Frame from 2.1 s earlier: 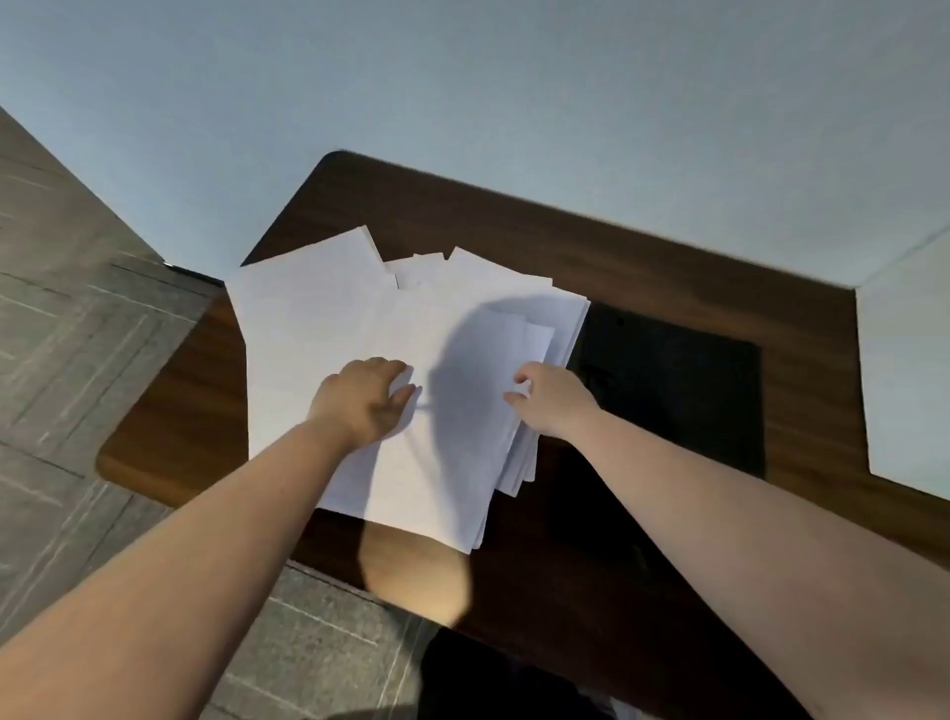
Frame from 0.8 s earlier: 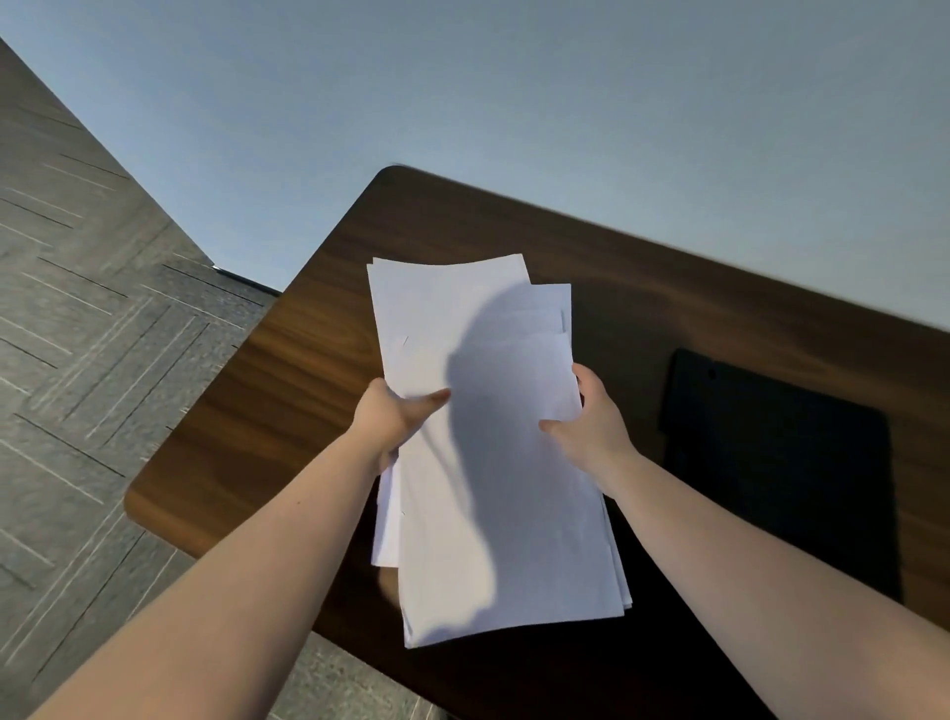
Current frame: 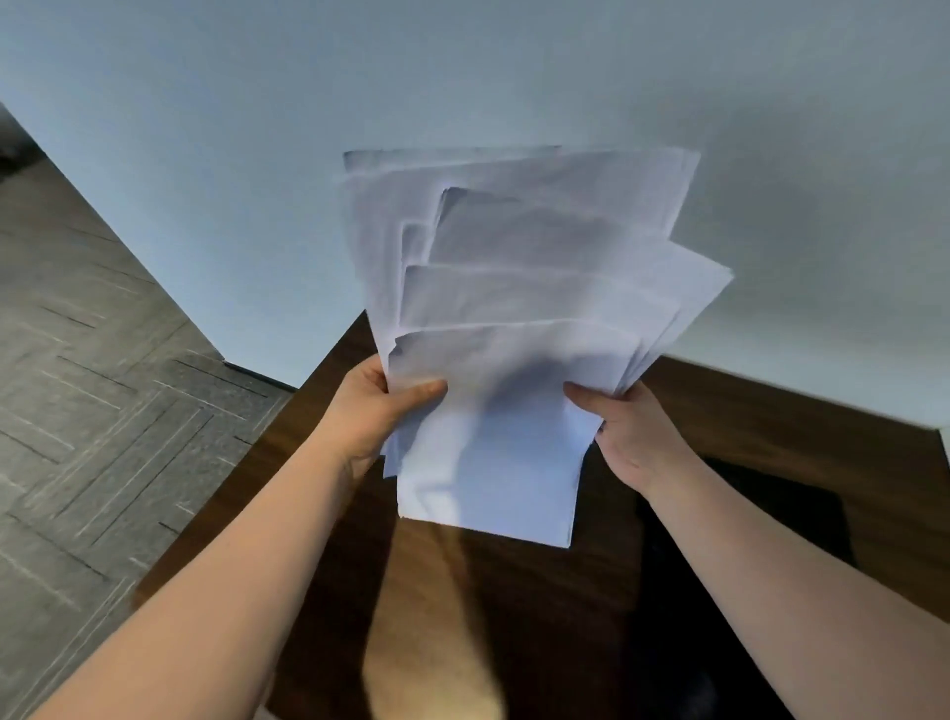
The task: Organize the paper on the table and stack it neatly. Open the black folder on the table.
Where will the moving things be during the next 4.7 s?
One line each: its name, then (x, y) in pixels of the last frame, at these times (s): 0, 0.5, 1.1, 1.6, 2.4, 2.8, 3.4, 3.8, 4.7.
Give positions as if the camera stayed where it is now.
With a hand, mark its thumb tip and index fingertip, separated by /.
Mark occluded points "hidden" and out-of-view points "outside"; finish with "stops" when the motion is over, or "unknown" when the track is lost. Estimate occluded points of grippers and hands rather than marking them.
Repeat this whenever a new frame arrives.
stack of white paper: (512, 341) (507, 355) (509, 354) (510, 376) (515, 354) (516, 357) (563, 464) (640, 517) (774, 571)
black clip folder: (735, 579) (735, 579) (735, 579) (735, 579) (735, 579) (735, 579) (735, 579) (735, 579) (698, 568)
left hand: (447, 393)/(441, 367) (462, 372)/(447, 336) (365, 272)/(403, 294) (393, 265)/(409, 330) (463, 320)/(440, 309) (463, 351)/(450, 347) (492, 413)/(503, 426) (575, 450)/(582, 473) (654, 531)/(649, 548)
right hand: (564, 389)/(560, 363) (565, 368)/(578, 330) (551, 365)/(573, 323) (544, 380)/(598, 287) (550, 361)/(565, 324) (559, 365)/(565, 357) (610, 444)/(598, 436) (686, 510)/(670, 498) (859, 575)/(856, 571)

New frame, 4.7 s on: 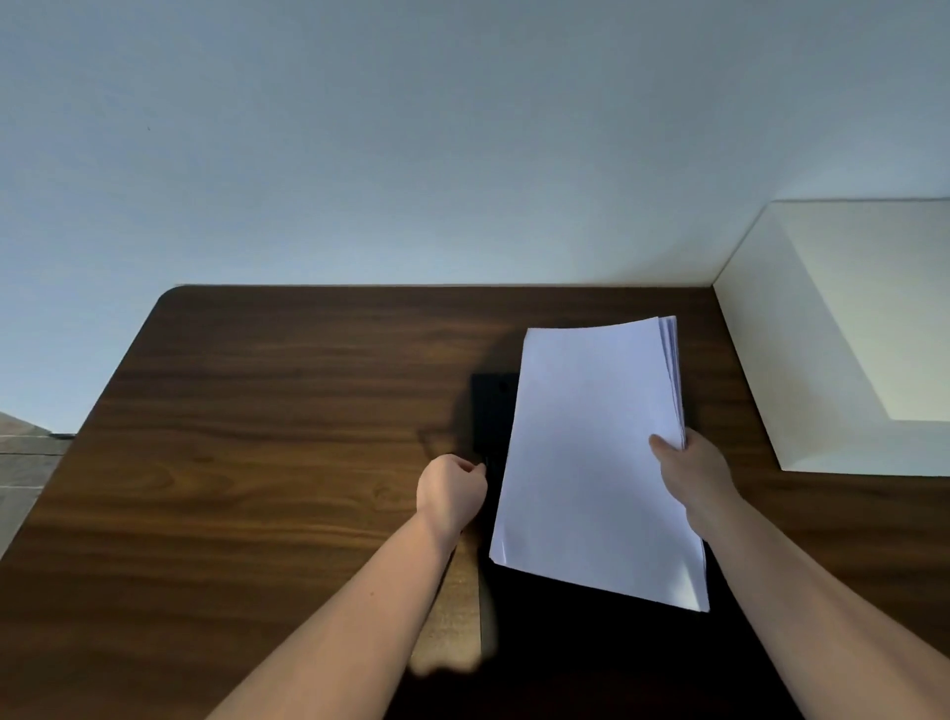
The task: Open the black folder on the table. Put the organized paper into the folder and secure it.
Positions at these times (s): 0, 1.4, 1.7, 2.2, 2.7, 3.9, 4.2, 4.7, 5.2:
stack of white paper: (597, 457) (580, 448) (599, 453) (618, 453) (628, 461) (561, 441) (524, 417) (492, 442) (481, 440)
black clip folder: (520, 482) (431, 455) (426, 458) (418, 450) (415, 451) (321, 431) (331, 453) stops
left hand: (480, 462)/(484, 479) (426, 475)/(406, 407) (429, 583)/(426, 468) (422, 586)/(420, 503) (414, 561)/(380, 563) (199, 524)/(198, 529) (226, 570)/(245, 588) (365, 431)/(339, 441) (368, 411)/(349, 426)
right hand: (654, 436)/(659, 432) (623, 417)/(620, 412) (643, 425)/(640, 418) (668, 430)/(668, 427) (676, 438)/(676, 434) (600, 413)/(605, 407) (558, 386)/(567, 379) (526, 410)/(534, 406) (516, 403)/(519, 399)

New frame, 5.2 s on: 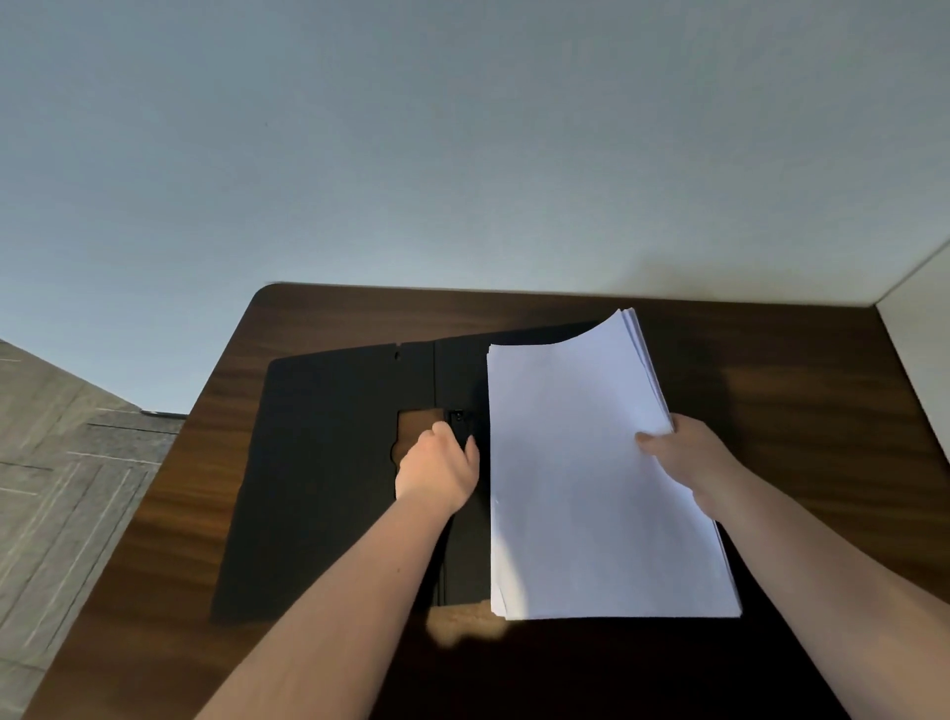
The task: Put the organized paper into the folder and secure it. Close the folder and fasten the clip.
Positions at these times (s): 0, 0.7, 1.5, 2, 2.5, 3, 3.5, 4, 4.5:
stack of white paper: (592, 472) (548, 468) (541, 468) (548, 466) (546, 468) (552, 466) (577, 469) stops
black clip folder: (423, 475) (412, 465) (408, 466) (410, 468) (410, 469) (422, 473) (426, 478) (427, 442) (585, 472)
left hand: (470, 432)/(447, 445) (454, 436)/(440, 462) (449, 442)/(466, 444) (467, 449)/(474, 444) (479, 447)/(477, 436) (342, 437)/(277, 434) (324, 443)/(216, 466) (320, 330)/(281, 362) (674, 343)/(615, 387)
right hand: (638, 436)/(637, 429) (607, 441)/(598, 434) (598, 444)/(589, 436) (596, 421)/(600, 432) (588, 431)/(599, 433) (636, 439)/(633, 423) (628, 444)/(630, 438) (672, 447)/(670, 443) (724, 463)/(724, 439)

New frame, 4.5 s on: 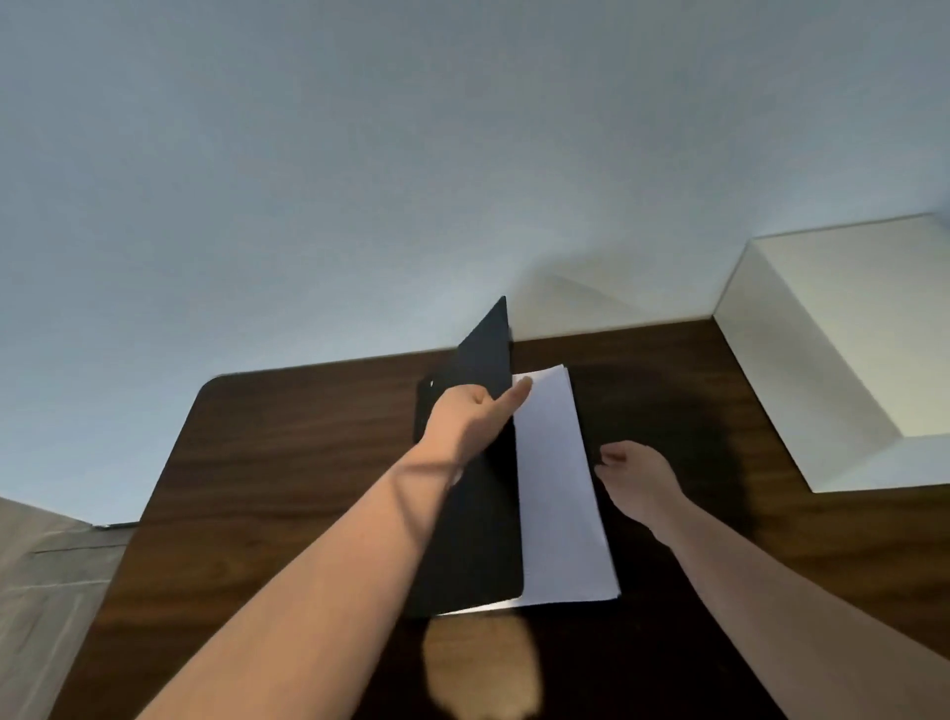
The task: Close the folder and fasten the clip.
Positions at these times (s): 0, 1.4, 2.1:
stack of white paper: (552, 487) (602, 406) (614, 407)
black clip folder: (475, 490) (666, 420) (681, 416)
left hand: (526, 378)/(486, 419) (596, 422)/(584, 408) (604, 412)/(595, 406)
right hand: (601, 464)/(604, 445) (682, 452)/(692, 417) (697, 452)/(703, 421)

